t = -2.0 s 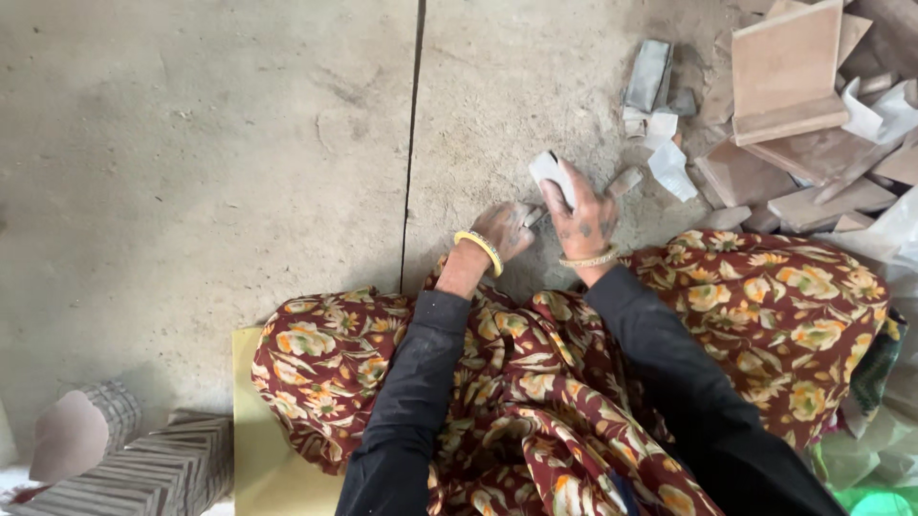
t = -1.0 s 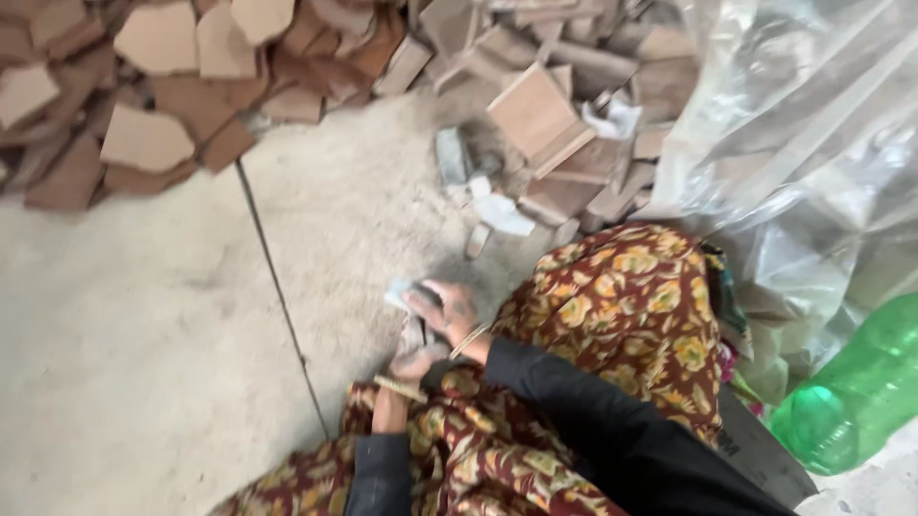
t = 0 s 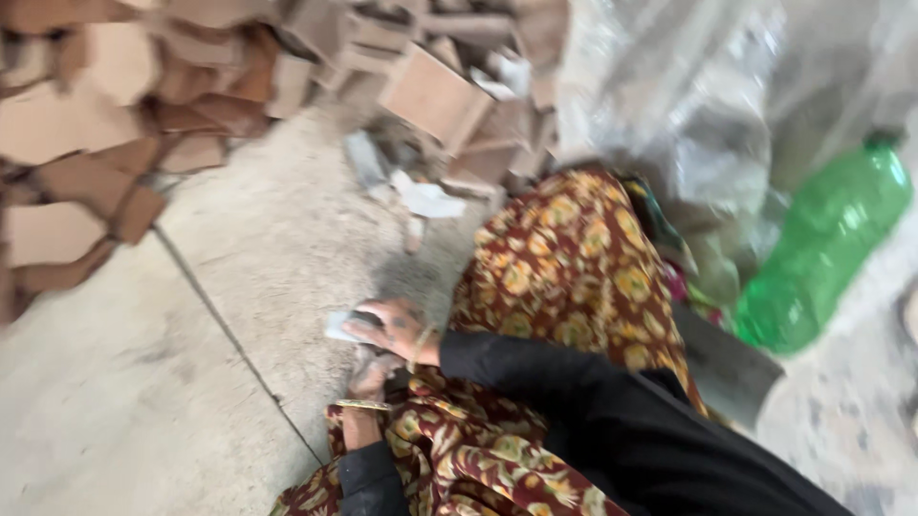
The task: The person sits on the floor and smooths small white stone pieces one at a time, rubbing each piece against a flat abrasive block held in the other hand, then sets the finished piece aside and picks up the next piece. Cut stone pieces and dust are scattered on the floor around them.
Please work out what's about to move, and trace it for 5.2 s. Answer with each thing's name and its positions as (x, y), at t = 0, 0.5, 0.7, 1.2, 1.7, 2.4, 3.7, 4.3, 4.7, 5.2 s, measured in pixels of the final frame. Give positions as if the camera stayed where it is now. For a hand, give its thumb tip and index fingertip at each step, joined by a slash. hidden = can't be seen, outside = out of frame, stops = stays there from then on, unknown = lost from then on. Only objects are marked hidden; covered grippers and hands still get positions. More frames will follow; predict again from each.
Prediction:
pale grey sanding block: (349, 325) (332, 338) (333, 333) (326, 343) (356, 302) (361, 312) (398, 294) (389, 287) (396, 300) (383, 307)
small brown stone tile: (384, 367) (365, 382) (363, 378) (354, 382) (384, 326) (396, 330) (414, 318) (410, 310) (420, 313) (414, 319)
left hand: (400, 370)/(386, 340) (373, 377)/(354, 344) (371, 362)/(349, 327) (365, 367)/(345, 332) (405, 346)/(365, 303) (410, 344)/(359, 305) (430, 336)/(403, 309) (427, 329)/(387, 301) (437, 314)/(419, 302) (430, 333)/(414, 314)
right hand: (350, 330)/(357, 313) (332, 336)/(337, 326) (328, 330)/(336, 317) (321, 331)/(327, 317) (353, 300)/(365, 305) (361, 307)/(371, 299) (399, 298)/(401, 280) (393, 287)/(397, 271) (396, 297)/(401, 287) (381, 306)/(391, 297)

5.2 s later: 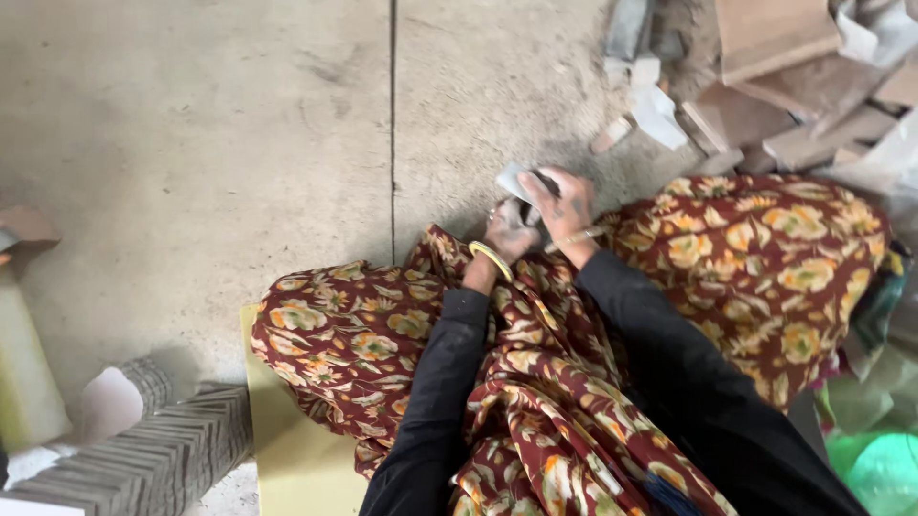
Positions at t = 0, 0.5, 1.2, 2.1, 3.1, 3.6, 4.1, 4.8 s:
pale grey sanding block: (521, 182) (516, 183) (518, 148) (550, 132) (534, 174) (523, 171) (516, 165) (543, 146)
small brown stone tile: (528, 212) (522, 210) (531, 181) (558, 168) (520, 200) (524, 204) (526, 201) (535, 194)
left hand: (534, 234)/(529, 208) (533, 228)/(527, 207) (564, 184)/(553, 138) (567, 194)/(556, 139) (528, 216)/(530, 168) (536, 215)/(537, 191) (537, 220)/(542, 188) (531, 225)/(545, 165)
right hand: (523, 179)/(532, 178) (517, 179)/(526, 172) (522, 144)/(530, 135) (550, 130)/(560, 118) (541, 174)/(547, 161) (521, 167)/(532, 150) (519, 161)/(530, 141) (546, 145)/(556, 128)

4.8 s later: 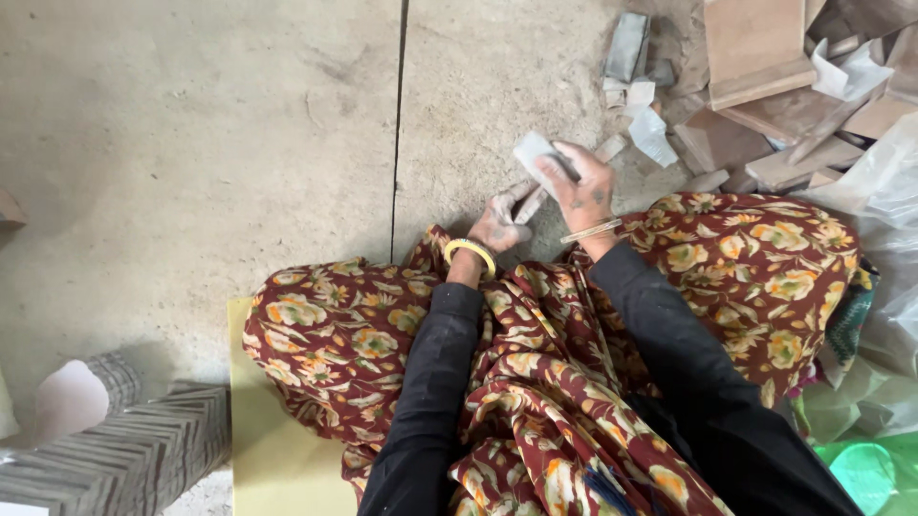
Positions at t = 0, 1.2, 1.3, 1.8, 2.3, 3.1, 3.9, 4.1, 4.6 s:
pale grey sanding block: (541, 158) (550, 160) (549, 153) (546, 151) (546, 162) (556, 174) (524, 171) (570, 165) (553, 163)
small brown stone tile: (528, 205) (526, 201) (531, 204) (529, 201) (519, 203) (524, 209) (498, 202) (519, 195) (541, 206)
left hand: (524, 235)/(538, 178) (529, 231)/(543, 182) (528, 236)/(539, 188) (527, 230)/(537, 185) (530, 234)/(536, 184) (527, 232)/(533, 187) (513, 218)/(518, 187) (529, 224)/(533, 175) (547, 236)/(561, 190)
right hand: (544, 156)/(554, 142) (544, 163)/(560, 145) (543, 158)/(557, 139) (541, 157)/(555, 136) (544, 169)/(558, 148) (552, 177)/(565, 160) (525, 180)/(538, 165) (570, 176)/(577, 165) (551, 169)/(560, 155)

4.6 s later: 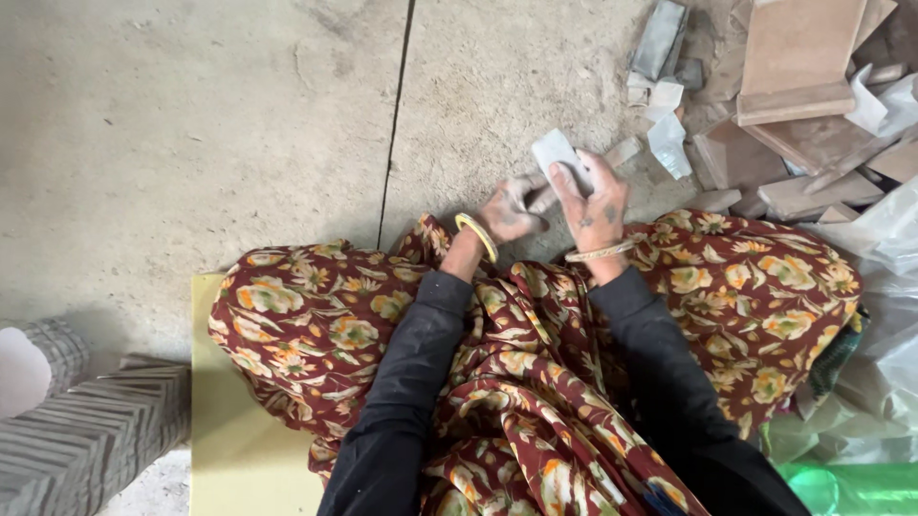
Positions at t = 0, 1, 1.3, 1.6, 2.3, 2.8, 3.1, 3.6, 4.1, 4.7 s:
pale grey sanding block: (559, 158) (542, 156) (539, 149) (533, 150) (547, 131) (553, 147) (548, 161) (549, 177) (536, 158) (535, 156)
small brown stone tile: (539, 199) (532, 192) (527, 190) (528, 187) (532, 179) (530, 188) (523, 193) (516, 198) (513, 196) (512, 186)
left hand: (542, 231)/(562, 185) (539, 208)/(546, 187) (537, 207)/(542, 182) (533, 206)/(542, 181) (532, 212)/(545, 165) (525, 217)/(538, 175) (514, 216)/(530, 177) (500, 215)/(508, 185) (503, 214)/(505, 187) (503, 202)/(504, 184)
right hand: (557, 164)/(568, 150) (546, 155)/(556, 143) (538, 155)/(547, 146) (536, 155)/(549, 143) (553, 128)/(559, 125) (552, 145)/(561, 134) (552, 164)/(560, 155) (545, 185)/(560, 169) (532, 165)/(547, 155) (532, 167)/(547, 157)

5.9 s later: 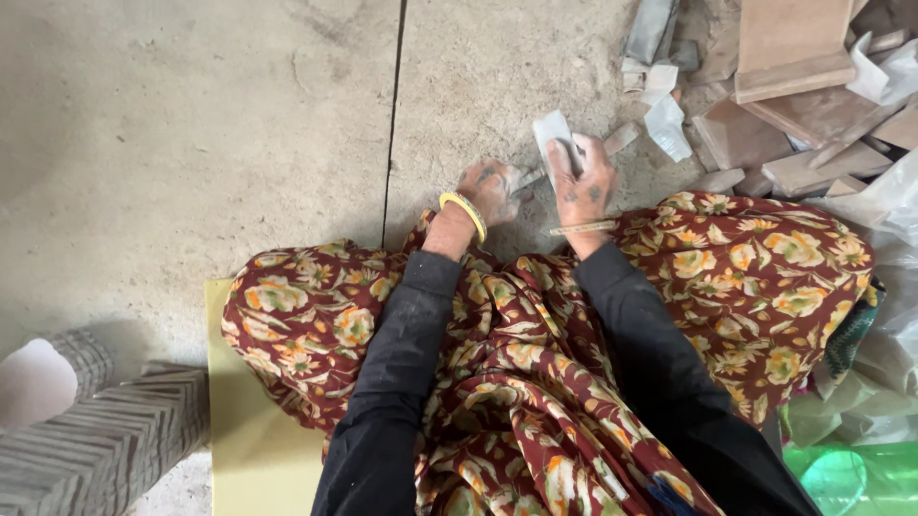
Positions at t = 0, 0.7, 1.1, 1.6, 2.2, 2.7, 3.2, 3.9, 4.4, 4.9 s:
pale grey sanding block: (555, 139) (551, 143) (546, 139) (548, 135) (569, 125) (551, 135) (575, 126) (526, 145) (525, 142) (530, 136)
small brown stone tile: (528, 179) (525, 180) (520, 173) (525, 179) (567, 178) (549, 180) (531, 175) (525, 199) (521, 197) (519, 194)
left hand: (516, 205)/(518, 175) (517, 205)/(516, 178) (525, 195)/(518, 171) (522, 210)/(520, 186) (569, 213)/(561, 183) (559, 216)/(555, 189) (532, 217)/(532, 193) (528, 220)/(529, 198) (523, 213)/(520, 197) (512, 222)/(518, 204)
right hand: (553, 143)/(567, 140) (547, 149)/(564, 142) (541, 145)/(562, 137) (545, 149)/(562, 139) (562, 128)/(576, 127) (551, 135)/(572, 130) (576, 125)/(578, 142) (529, 142)/(544, 140) (530, 136)/(539, 136) (530, 146)/(539, 144)

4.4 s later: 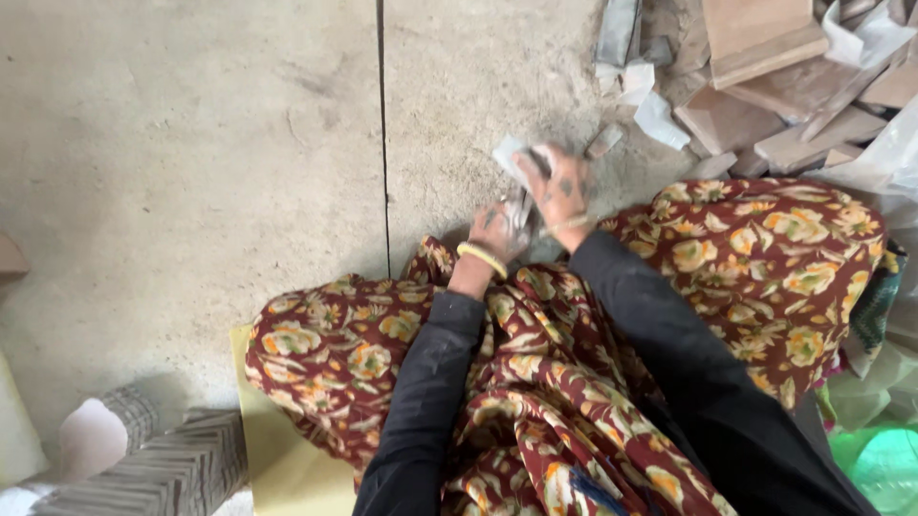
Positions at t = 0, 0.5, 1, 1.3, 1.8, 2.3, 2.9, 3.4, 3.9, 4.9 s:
pale grey sanding block: (515, 158) (520, 151) (515, 166) (523, 174) (510, 170) (514, 169) (502, 173) (509, 166) (531, 175) (535, 169)
small brown stone tile: (524, 209) (520, 207) (514, 211) (524, 225) (503, 225) (516, 213) (509, 215) (513, 210) (514, 206) (520, 199)
left hand: (527, 224)/(522, 209) (517, 235)/(520, 216) (532, 234)/(517, 179) (539, 227)/(526, 183) (517, 229)/(523, 181) (527, 244)/(528, 192) (523, 235)/(519, 206) (526, 233)/(516, 182) (521, 230)/(525, 180) (525, 223)/(541, 183)
right hand: (518, 151)/(529, 149) (521, 161)/(530, 157) (518, 165)/(528, 157) (524, 178)/(532, 169) (515, 169)/(527, 160) (516, 177)/(525, 171) (505, 176)/(514, 165) (516, 159)/(525, 150) (528, 184)/(543, 165) (530, 174)/(545, 155)

